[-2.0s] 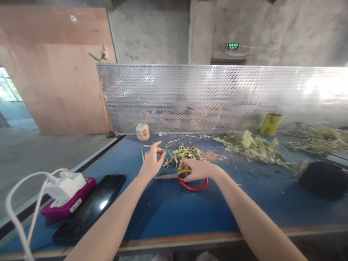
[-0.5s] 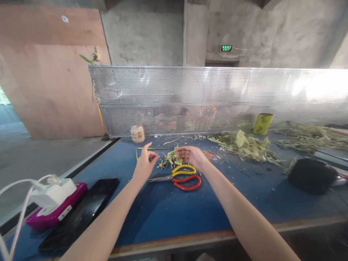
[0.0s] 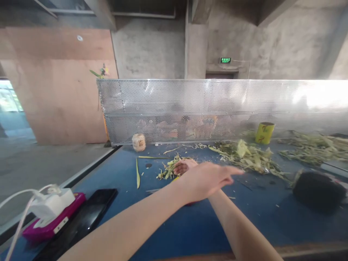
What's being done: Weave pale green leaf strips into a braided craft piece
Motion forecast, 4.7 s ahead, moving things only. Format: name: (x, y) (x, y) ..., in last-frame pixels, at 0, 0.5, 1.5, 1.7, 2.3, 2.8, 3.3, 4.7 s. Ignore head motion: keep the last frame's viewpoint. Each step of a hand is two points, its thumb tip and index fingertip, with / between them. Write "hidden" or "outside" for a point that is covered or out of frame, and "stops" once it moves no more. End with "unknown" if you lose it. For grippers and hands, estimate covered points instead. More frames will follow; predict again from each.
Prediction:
pale green leaf strip: (138, 174) (138, 174) (138, 174) (138, 174) (139, 184) (143, 154) (173, 153) (167, 157)
pile of leaf shreds: (177, 169) (184, 168) (178, 168) (177, 168) (176, 168) (186, 166) stops
left hand: (224, 179)/(238, 168) (197, 152)/(192, 132) (170, 166)/(167, 154) (168, 162)/(169, 155) (148, 169)/(140, 162) (144, 163)/(138, 154) (170, 165)/(167, 158) (168, 167)/(163, 159)

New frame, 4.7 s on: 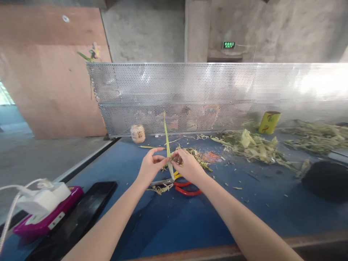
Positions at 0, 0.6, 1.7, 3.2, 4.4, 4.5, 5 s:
pale green leaf strip: (168, 147) (174, 158) (171, 157) (175, 150) (176, 197) (177, 200) (173, 199)
left hand: (170, 158)/(163, 150) (172, 164)/(169, 153) (167, 158)/(163, 149) (170, 152)/(173, 148) (175, 161)/(167, 147) (175, 163)/(167, 148) (175, 164)/(167, 148)
right hand: (173, 162)/(172, 160) (178, 159)/(174, 157) (172, 163)/(169, 156) (179, 153)/(175, 153) (176, 161)/(178, 165) (176, 162)/(180, 167) (179, 163)/(182, 167)

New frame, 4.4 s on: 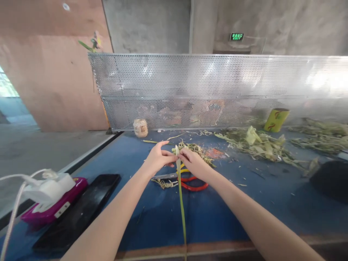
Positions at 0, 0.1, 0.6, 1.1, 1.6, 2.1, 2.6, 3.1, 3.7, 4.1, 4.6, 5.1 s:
pale green leaf strip: (181, 192) (181, 194) (179, 194) (179, 193) (179, 195) (169, 197) (179, 159) (188, 194) (183, 195) (182, 196) (193, 197) (192, 199)
left hand: (179, 156)/(170, 141) (179, 158)/(171, 143) (179, 159)/(171, 143) (180, 159)/(173, 142) (181, 162)/(170, 141) (180, 160)/(173, 140) (182, 160)/(174, 140) (185, 154)/(174, 138) (184, 158)/(173, 137) (182, 154)/(172, 134) (184, 155)/(170, 133) (184, 159)/(174, 135)
right hand: (179, 156)/(182, 161) (180, 157)/(184, 162) (182, 158)/(186, 162) (183, 158)/(187, 163) (184, 162)/(188, 165) (185, 162)/(191, 162) (185, 161)/(190, 163) (186, 156)/(191, 163) (187, 158)/(193, 164) (186, 157)/(191, 163) (184, 156)/(190, 162) (187, 160)/(194, 164)

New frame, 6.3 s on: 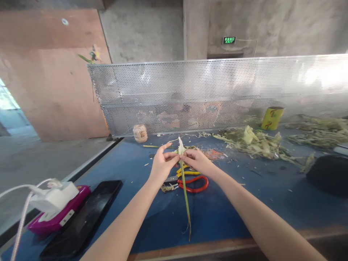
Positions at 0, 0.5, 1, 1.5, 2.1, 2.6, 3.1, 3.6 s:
pale green leaf strip: (185, 187) (186, 184) (188, 183) (189, 179) (190, 172) (193, 165) (204, 164) (208, 144)
left hand: (182, 154)/(173, 144) (185, 156)/(173, 143) (183, 156)/(171, 139) (185, 158)/(167, 137) (188, 161)/(172, 137) (190, 162)/(178, 138) (195, 191)/(195, 147) (184, 167)/(186, 142)
right hand: (181, 156)/(188, 162) (186, 159)/(188, 162) (186, 156)/(189, 159) (185, 154)/(190, 157) (188, 149)/(192, 154) (194, 147)/(196, 150) (211, 140)/(210, 144) (212, 138)/(212, 142)

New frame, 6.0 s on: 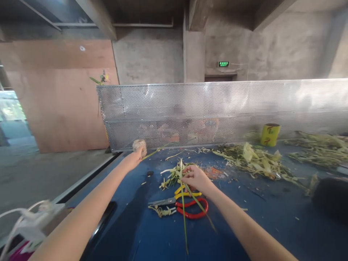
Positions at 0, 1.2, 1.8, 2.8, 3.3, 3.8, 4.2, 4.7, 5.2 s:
pale green leaf strip: (183, 199) (172, 196) (169, 201) stops
pale green leaf strip: (151, 154) (178, 169) (183, 181) (182, 198) (184, 203) (185, 196) (186, 195) (185, 195) (182, 198)
left hand: (142, 160)/(144, 146) (176, 170)/(178, 167) (168, 163)/(166, 151) (179, 167)/(174, 156) (178, 169)/(175, 158) (184, 177)/(176, 162) (182, 180)/(176, 165) stops
right hand: (180, 179)/(185, 173) (179, 171)/(175, 169) (182, 154)/(184, 156) (182, 172)/(188, 174) (185, 173)/(187, 176) (185, 175)/(187, 178) (185, 176)/(187, 178) (185, 175)/(188, 178) (186, 182)/(189, 187)

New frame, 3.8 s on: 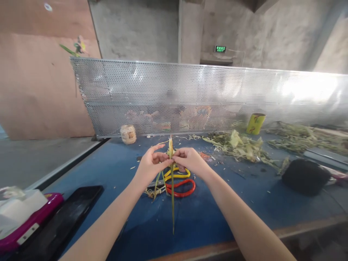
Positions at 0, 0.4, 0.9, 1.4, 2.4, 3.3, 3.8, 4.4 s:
pale green leaf strip: (172, 178) (174, 177) (172, 177) (170, 179) (173, 186) (172, 155) (198, 134) (231, 130)
left hand: (173, 160)/(164, 146) (171, 163)/(165, 150) (169, 161)/(164, 149) (170, 163)/(163, 150) (169, 166)/(165, 150) (159, 158)/(150, 143) (153, 157)/(143, 145) (144, 151)/(133, 145)
right hand: (173, 159)/(175, 161) (174, 160)/(175, 161) (174, 159)/(176, 162) (174, 166)/(176, 170) (170, 169)/(176, 170) (184, 155)/(189, 161) (203, 143)/(209, 149) (227, 132)/(233, 139)

